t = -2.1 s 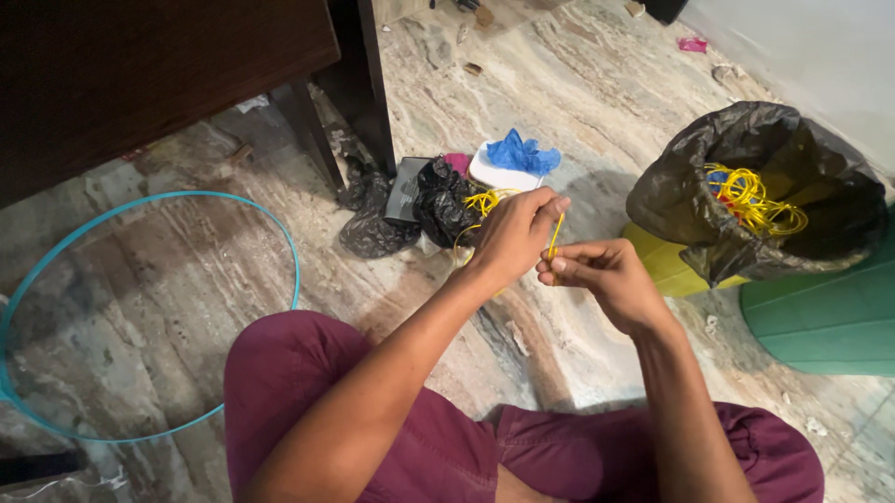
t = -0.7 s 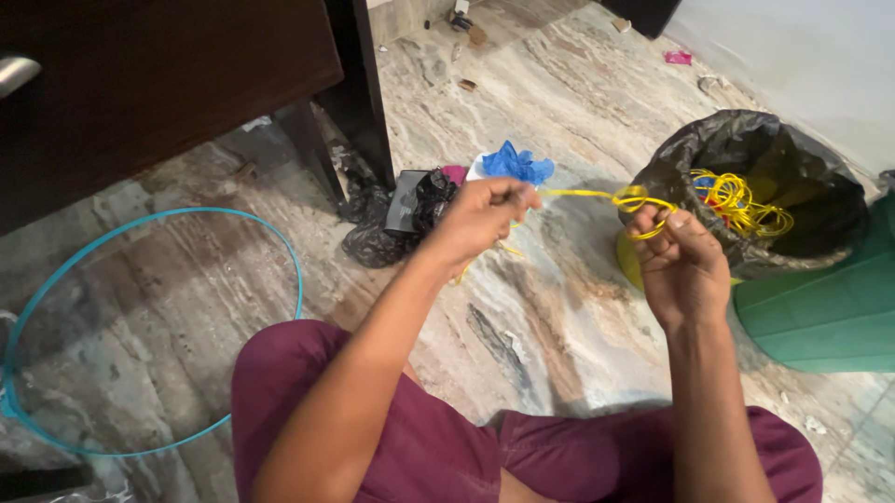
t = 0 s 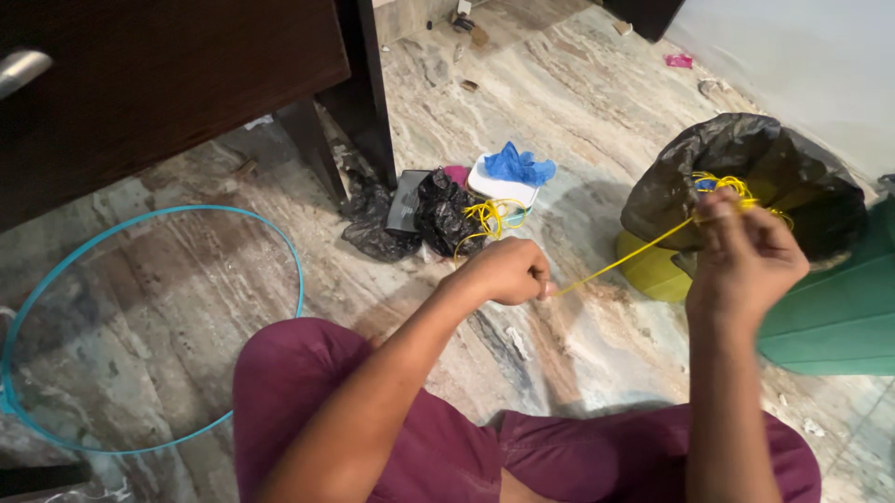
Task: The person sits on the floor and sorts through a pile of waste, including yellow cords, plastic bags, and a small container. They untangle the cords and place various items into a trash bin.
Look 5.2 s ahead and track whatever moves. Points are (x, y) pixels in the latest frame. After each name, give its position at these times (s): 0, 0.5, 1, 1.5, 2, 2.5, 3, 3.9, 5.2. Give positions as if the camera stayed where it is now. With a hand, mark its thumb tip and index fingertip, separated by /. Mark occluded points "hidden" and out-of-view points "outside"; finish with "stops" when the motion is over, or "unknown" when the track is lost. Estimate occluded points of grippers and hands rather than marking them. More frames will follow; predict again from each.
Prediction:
long yellow cord: (671, 233) (523, 283) (552, 233) (619, 206) (563, 235) (778, 179) hidden hidden hidden
crumpled black plastic bag: (445, 214) (445, 214) (445, 214) (445, 214) (445, 214) (445, 214) (439, 200) (489, 170) (716, 225)
left hand: (543, 292)/(537, 289) (483, 167)/(475, 174) (554, 209)/(546, 214) (587, 249)/(574, 247) (566, 208)/(570, 224) (763, 162)/(750, 176) (497, 208)/(497, 196) (498, 174)/(502, 134) (725, 223)/(728, 197)
right hand: (724, 208)/(729, 206) (537, 311)/(522, 299) (565, 257)/(556, 243) (618, 224)/(615, 212) (573, 249)/(561, 241) (794, 185)/(804, 176) (681, 209)/(677, 198) (514, 206)/(522, 183) (688, 224)/(697, 241)

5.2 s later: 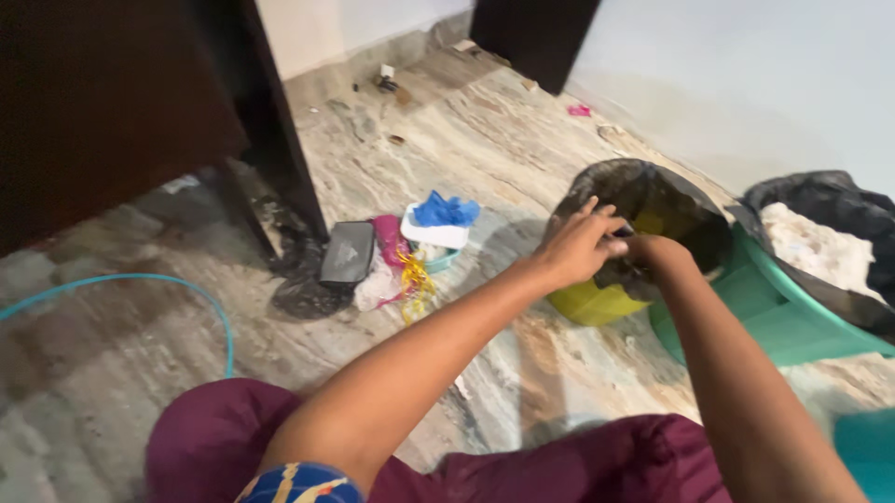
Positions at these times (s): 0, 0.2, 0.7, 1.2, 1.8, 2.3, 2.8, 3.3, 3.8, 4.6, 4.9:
crumpled black plastic bag: (626, 249) (626, 226) (609, 210) (609, 210) (609, 210) (609, 210) (609, 210) (609, 210) hidden hidden hidden
blue plastic bag: (445, 211) (445, 211) (405, 206) (424, 190) (616, 182) (641, 222) (618, 217) stops
white plastic lid: (434, 231) (434, 231) (434, 231) (434, 231) (434, 231) (434, 231) (434, 223) (468, 174) (640, 245) stops
crumpled white plastic bag: hidden hidden hidden hidden (417, 255) (423, 246) (429, 237) (433, 230) (480, 220) (588, 196) (764, 145)
left hand: (622, 247)/(622, 224) (533, 243)/(535, 220) (402, 229)/(406, 220) (434, 212)/(429, 195) (611, 211)/(614, 179) (510, 238)/(514, 227) (417, 243)/(412, 224) (423, 223)/(419, 208) (447, 236)/(448, 231) (576, 199)/(584, 185) (595, 231)/(596, 198)
right hand: (605, 249)/(616, 264) (623, 226)/(632, 228) (438, 218)/(416, 185) (442, 202)/(439, 195) (659, 205)/(649, 190) (661, 237)/(662, 231) (452, 229)/(467, 203) (497, 191)/(515, 157) (671, 254)/(693, 224) (609, 211)/(615, 186) (783, 192)/(792, 169)

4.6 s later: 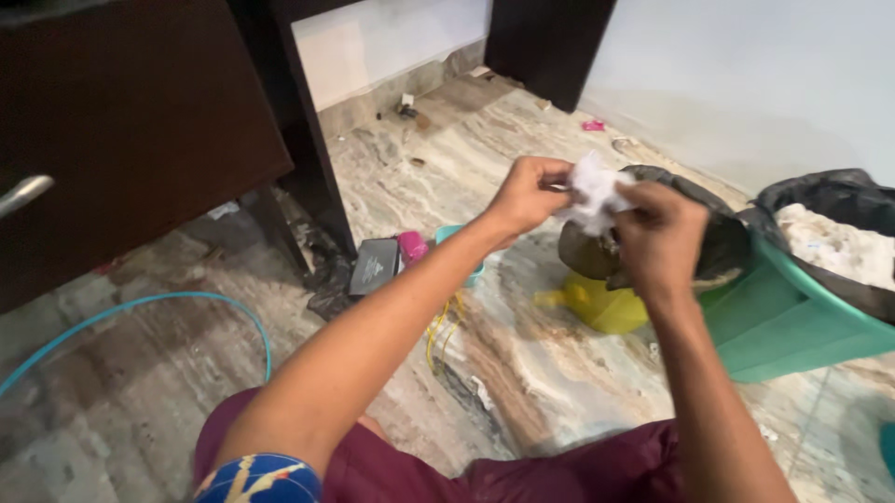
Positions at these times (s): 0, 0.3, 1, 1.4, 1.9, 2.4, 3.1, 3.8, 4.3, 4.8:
crumpled white plastic bag: (596, 191) (755, 134) (651, 218) (665, 235) stops
short yellow cord: (562, 298) (562, 298) (584, 364) (565, 322) (727, 176) (681, 218) (681, 218) (681, 218) hidden hidden
tangled yellow cord: (446, 321) (446, 321) (446, 321) (446, 321) (446, 321) (437, 287) (445, 290) (559, 235) (655, 209) (644, 222)
left hand: (584, 197)/(591, 183) (604, 225)/(603, 195) (556, 365)/(561, 356) (553, 319)/(549, 308) (655, 196)/(656, 190) (444, 302)/(451, 286) (438, 312)/(444, 286) (561, 214)/(562, 225) (634, 208)/(633, 178) (601, 225)/(606, 215)
right hand: (616, 203)/(620, 180) (776, 176)/(783, 155) (663, 219)/(665, 214) (589, 311)/(592, 280) (712, 183)/(701, 171) (563, 233)/(565, 228) (458, 317)/(456, 312) (578, 235)/(593, 225) (661, 203)/(657, 190) (640, 250)/(624, 246)

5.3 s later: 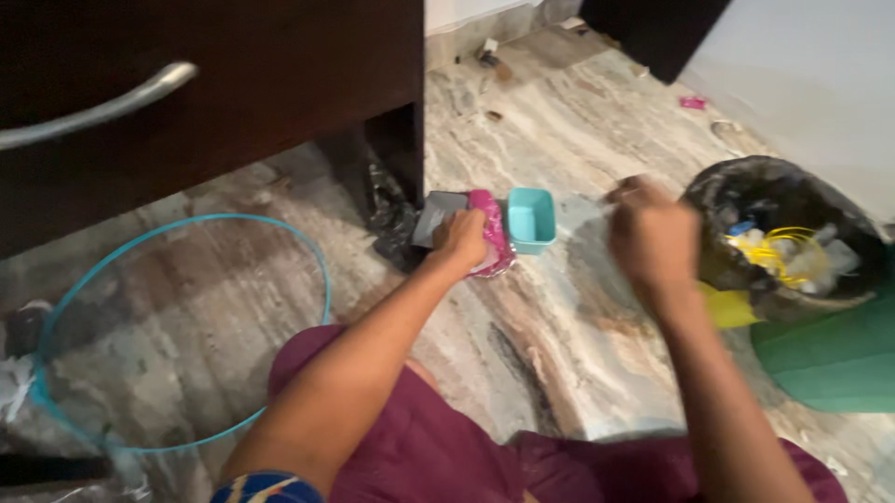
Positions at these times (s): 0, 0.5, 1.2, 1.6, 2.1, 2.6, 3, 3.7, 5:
small white plastic scrap: hidden hidden (563, 239) (602, 219) (791, 207) hidden hidden hidden hidden
thin clear plastic scrap: hidden hidden hidden (476, 273) (476, 273) (476, 273) (476, 273) (466, 278) (579, 241)
left hand: (481, 233)/(486, 226) (489, 252)/(487, 248) (557, 230)/(555, 226) (589, 221)/(596, 210) (758, 235)/(761, 222) (746, 228)/(752, 221) (637, 221)/(645, 203) (464, 244)/(460, 225) (572, 242)/(579, 228)
right hand: (626, 214)/(613, 206) (503, 264)/(497, 247) (557, 252)/(554, 249) (595, 233)/(598, 224) (784, 229)/(783, 228) (733, 260)/(721, 249) (770, 210)/(766, 203) (472, 300)/(469, 277) (584, 245)/(590, 232)

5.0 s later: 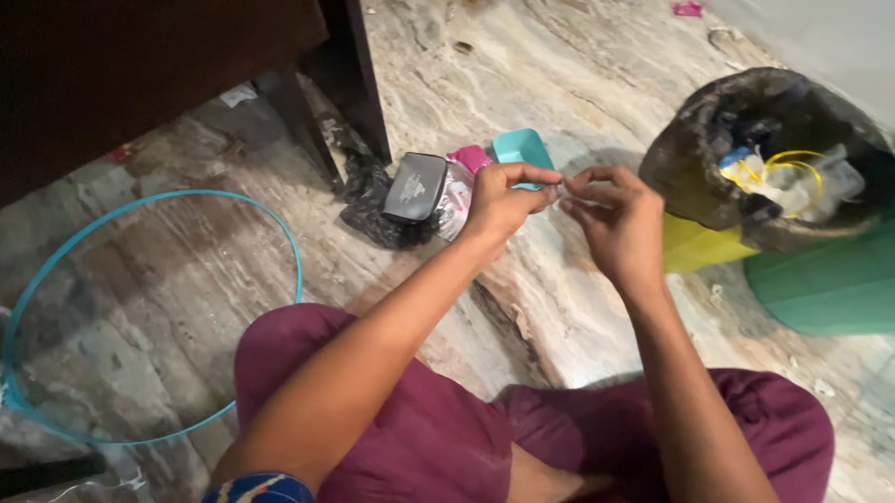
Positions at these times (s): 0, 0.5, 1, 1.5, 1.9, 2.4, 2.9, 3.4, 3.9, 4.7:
pink and clear plastic wrapper: (467, 168) (467, 168) (467, 168) (476, 184) (527, 196) (536, 214) (548, 236) (530, 230) (546, 231) (562, 204)
left hand: (554, 194)/(561, 177) (730, 179)/(737, 153) (549, 202)/(542, 180) (485, 223)/(485, 224) (534, 238)/(540, 222) (529, 199)/(534, 182) (553, 219)/(554, 179) (539, 202)/(535, 192) (540, 199)/(549, 189) (543, 198)/(555, 173)
right hand: (567, 197)/(572, 182) (761, 164)/(752, 156) (748, 117)/(749, 118) (522, 230)/(522, 222) (545, 217)/(542, 206) (559, 206)/(555, 197) (578, 215)/(582, 196) (583, 200)/(567, 173) (571, 205)/(563, 187) (600, 188)/(569, 176)

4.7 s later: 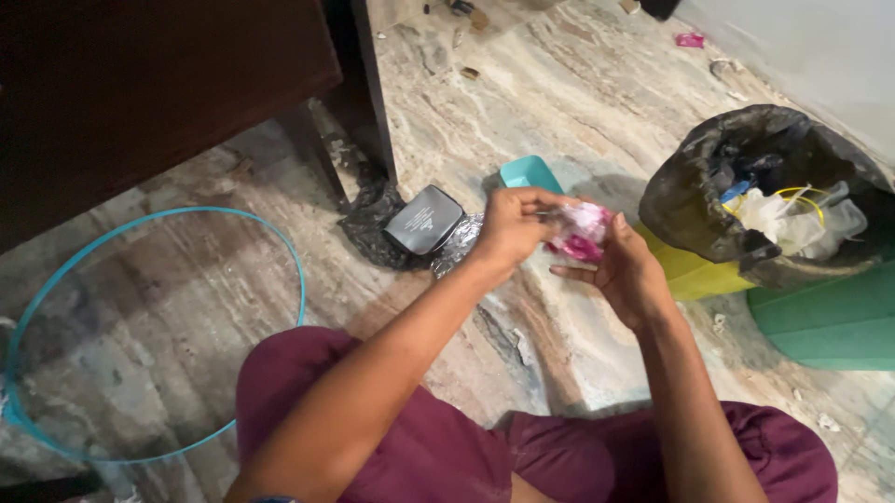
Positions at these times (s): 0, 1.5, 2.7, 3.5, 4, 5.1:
pink and clear plastic wrapper: (579, 233) (754, 176) (742, 167) stops
aluminium foil piece: (457, 245) (457, 245) (460, 277) (524, 272) (529, 250) (539, 224)
left hand: (560, 224)/(572, 200) (747, 213)/(741, 198) (469, 239)/(468, 226) (531, 250)/(539, 245) (525, 237)/(530, 223) (531, 227)/(533, 217)
right hand: (619, 219)/(587, 204) (750, 204)/(758, 201) (610, 248)/(604, 239) (552, 242)/(554, 234) (549, 249)/(544, 228) (556, 239)/(547, 227)

